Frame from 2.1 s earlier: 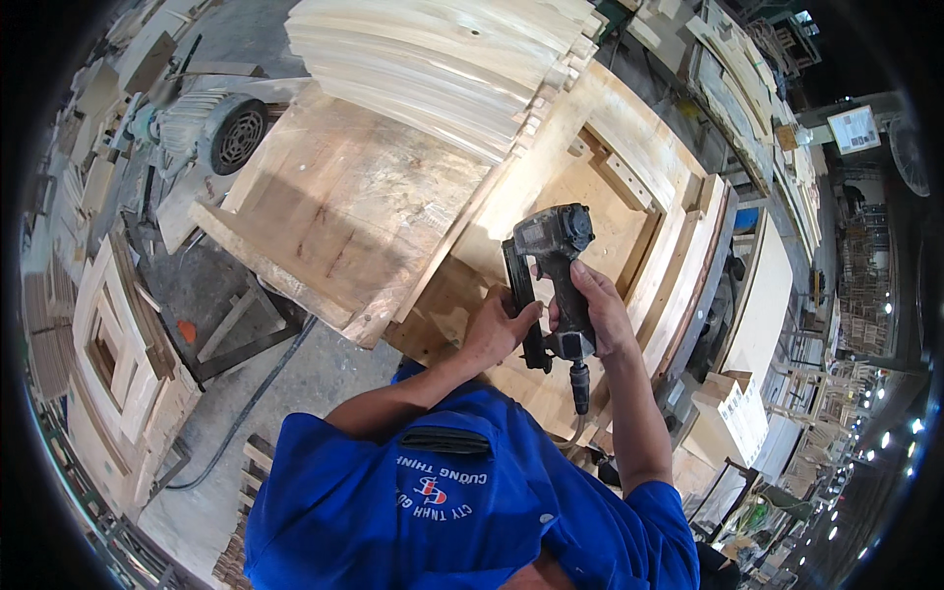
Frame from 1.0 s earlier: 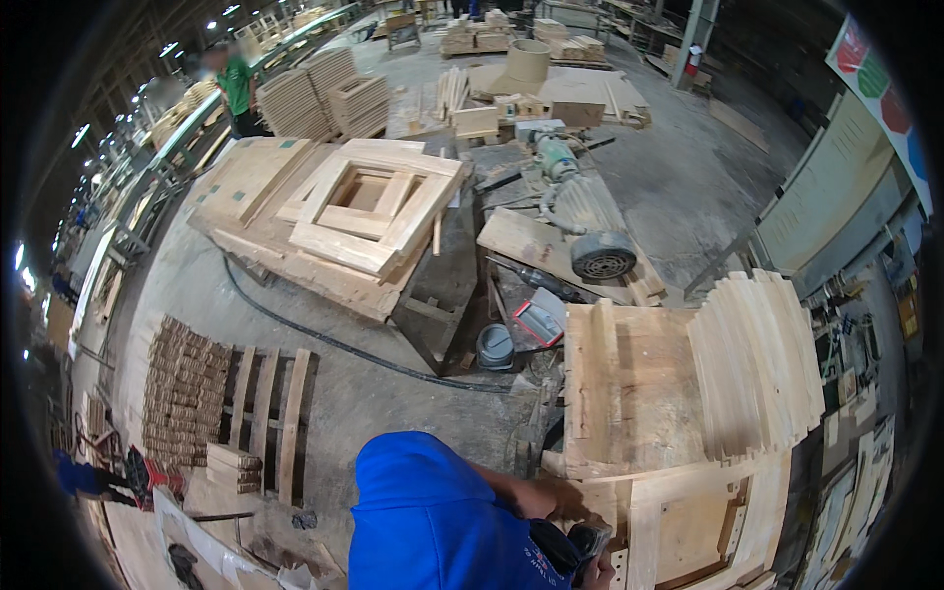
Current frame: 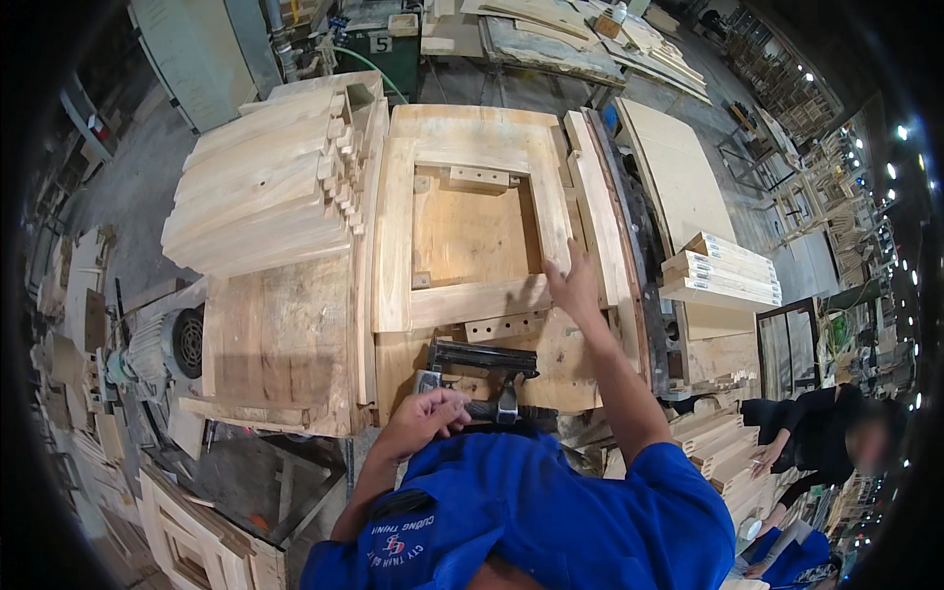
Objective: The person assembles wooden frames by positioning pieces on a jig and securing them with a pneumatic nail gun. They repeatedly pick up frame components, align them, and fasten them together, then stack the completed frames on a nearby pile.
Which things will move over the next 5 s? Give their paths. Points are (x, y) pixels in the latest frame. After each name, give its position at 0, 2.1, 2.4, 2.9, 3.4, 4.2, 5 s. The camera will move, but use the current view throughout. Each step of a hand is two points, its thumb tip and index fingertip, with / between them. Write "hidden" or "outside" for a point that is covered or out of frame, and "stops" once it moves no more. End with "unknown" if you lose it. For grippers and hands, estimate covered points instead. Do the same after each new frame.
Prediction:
square wooden frame: (472, 221) (250, 582) outside outside outside hidden (183, 572)
left hand: (456, 407)/(466, 404) outside outside outside unknown
right hand: (540, 263)/(565, 237) (341, 571)/(314, 548) outside outside/(199, 578) unknown

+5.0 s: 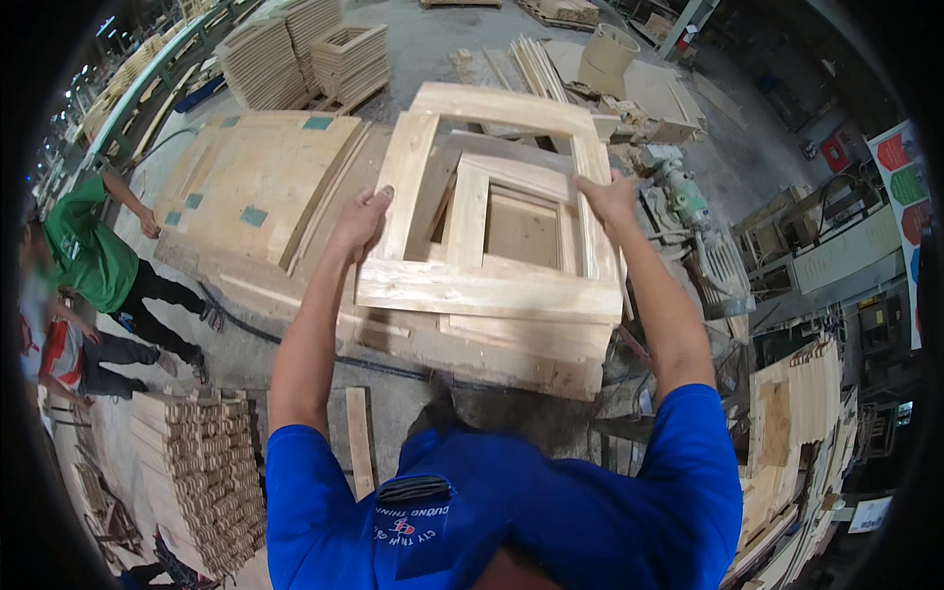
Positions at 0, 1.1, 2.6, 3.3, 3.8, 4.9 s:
square wooden frame: (499, 204) (491, 214) (495, 214) (491, 214) (490, 211) (534, 141)
left hand: (383, 192)/(387, 199) (404, 191)/(395, 199) (417, 207)/(389, 185) (416, 201)/(383, 185) (422, 207)/(394, 189) (447, 148)/(410, 112)
right hand: (564, 175)/(583, 172) (544, 197)/(574, 192) (559, 250)/(577, 238) (559, 249)/(574, 238) (562, 254)/(576, 244) (650, 194)/(630, 195)

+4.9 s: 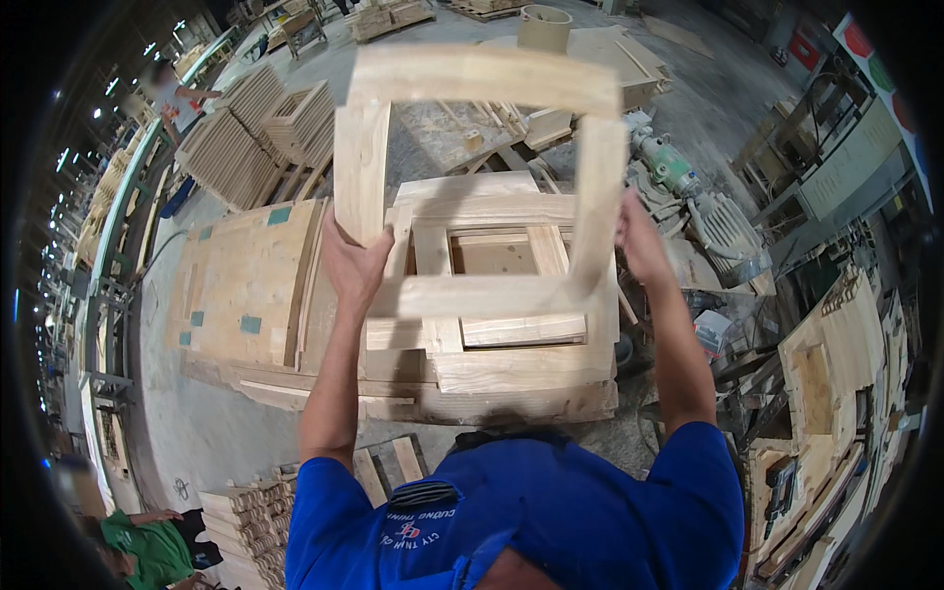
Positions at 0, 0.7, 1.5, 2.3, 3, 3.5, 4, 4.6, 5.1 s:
square wooden frame: (479, 184) (509, 297) (513, 288) (565, 231) (664, 279) (595, 273) (505, 289) (508, 290) (513, 291)
square wooden frame: (472, 263) (472, 263) (472, 263) (477, 266) (428, 258) (295, 271) (290, 296) (296, 292) (296, 292)
left hand: (394, 224)/(348, 200) (404, 304)/(418, 269) (423, 243)/(423, 263) (419, 263)/(384, 255) (358, 278)/(347, 274) (275, 316)/(279, 328) (279, 334)/(287, 360) (410, 279)/(400, 291) (432, 252)/(412, 272)
right hand: (627, 194)/(607, 200) (618, 269)/(609, 253) (611, 262)/(607, 262) (699, 269)/(673, 262) (776, 345)/(755, 331) (712, 295)/(687, 292) (604, 259)/(577, 271) (597, 281)/(619, 283) (598, 280)/(596, 291)

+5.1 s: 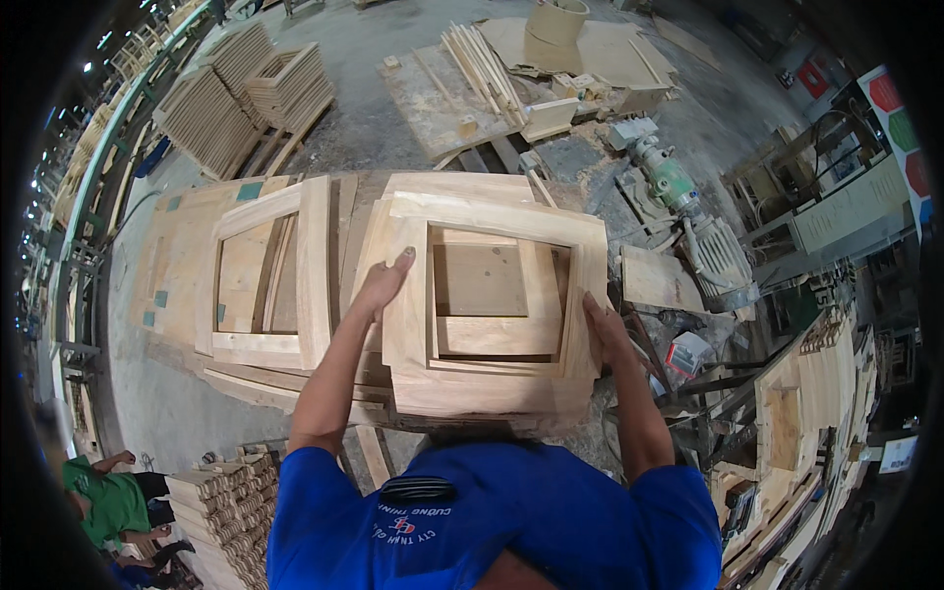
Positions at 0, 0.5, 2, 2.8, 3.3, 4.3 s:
square wooden frame: (457, 265) (440, 266) (321, 232) (500, 190) (564, 349) (476, 298)
left hand: (411, 249)/(386, 265) (358, 240)/(351, 244) (223, 302)/(200, 277) (462, 190)/(419, 147) (345, 154)/(327, 126) (405, 288)/(389, 297)
right hand: (585, 294)/(580, 302) (607, 281)/(581, 283) (599, 291)/(598, 293) (682, 262)/(640, 242) (720, 300)/(677, 277) (571, 284)/(570, 286)

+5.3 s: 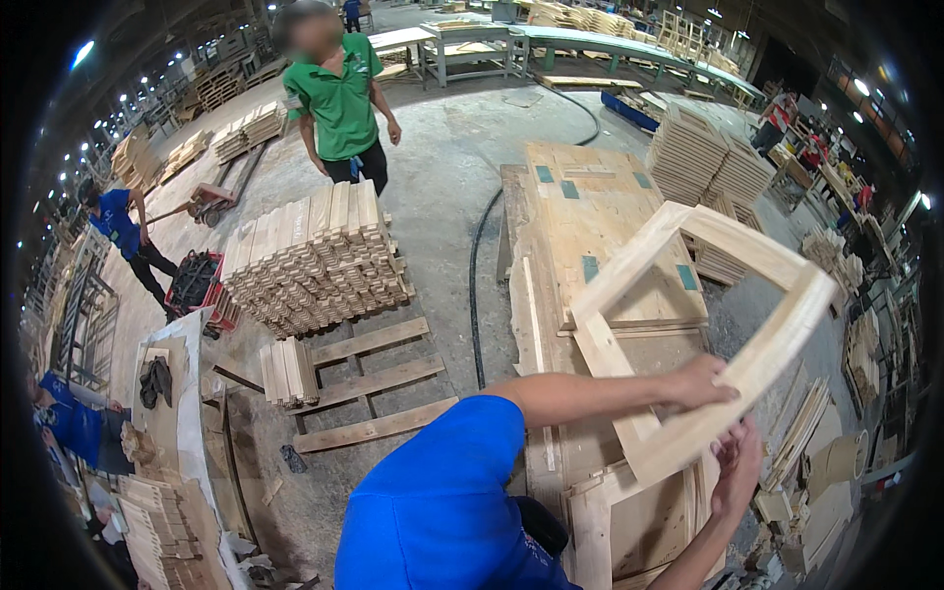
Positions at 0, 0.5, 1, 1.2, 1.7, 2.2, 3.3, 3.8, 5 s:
square wooden frame: (696, 336) (726, 452) (681, 534) (667, 525) (665, 528) (650, 529) hidden hidden hidden
left hand: (734, 398)/(726, 387) (643, 339)/(623, 306) (588, 550)/(570, 555) (580, 559)/(563, 560) (574, 559)/(620, 547) (567, 538)/(615, 533) outside unknown
right hand: (757, 432)/(745, 418) (823, 523)/(812, 507) (770, 525)/(767, 530) (748, 509)/(748, 512) (600, 577)/(622, 570) outside outside outside unknown

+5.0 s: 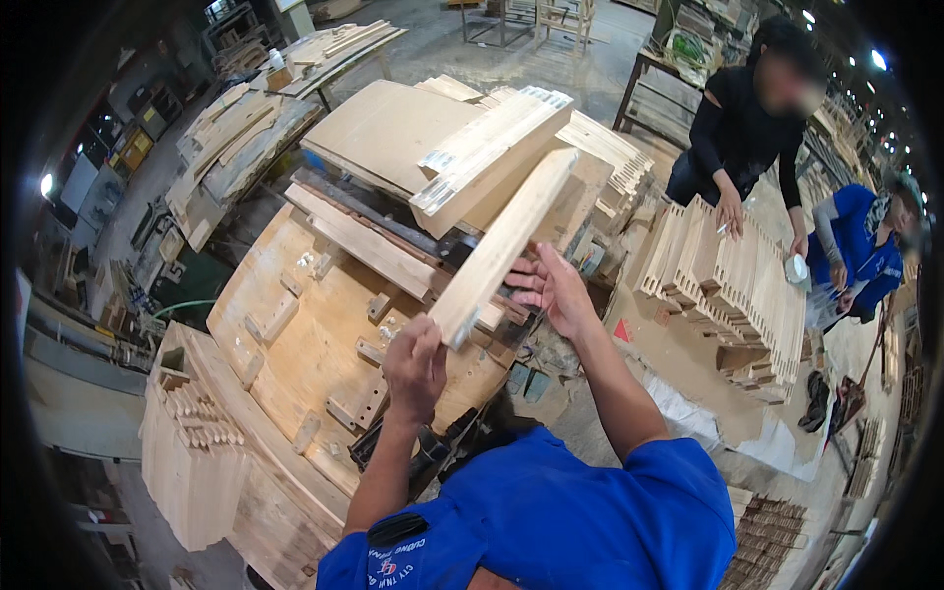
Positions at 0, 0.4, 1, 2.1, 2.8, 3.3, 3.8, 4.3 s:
long wooden slat: (503, 245) (476, 282) (330, 320) (275, 412) (275, 412) (275, 412) (275, 412) (268, 405)
short tenoned wooden rail: hidden hidden hidden (180, 485) (291, 407) (364, 372) (367, 380) (355, 384)
left hand: (445, 340)/(441, 328) (386, 412)/(367, 403) (316, 442)/(310, 436) (326, 469)/(323, 465) (292, 410)/(303, 410) (338, 469)/(344, 465) (336, 466)/(339, 470) (328, 458)/(336, 459)
right hand: (542, 249)/(525, 254) (506, 273)/(507, 255) (345, 323)/(339, 309) (199, 431)/(188, 418) (338, 363)/(302, 351) (389, 375)/(353, 367) (382, 398)/(351, 388) (375, 389)/(343, 391)

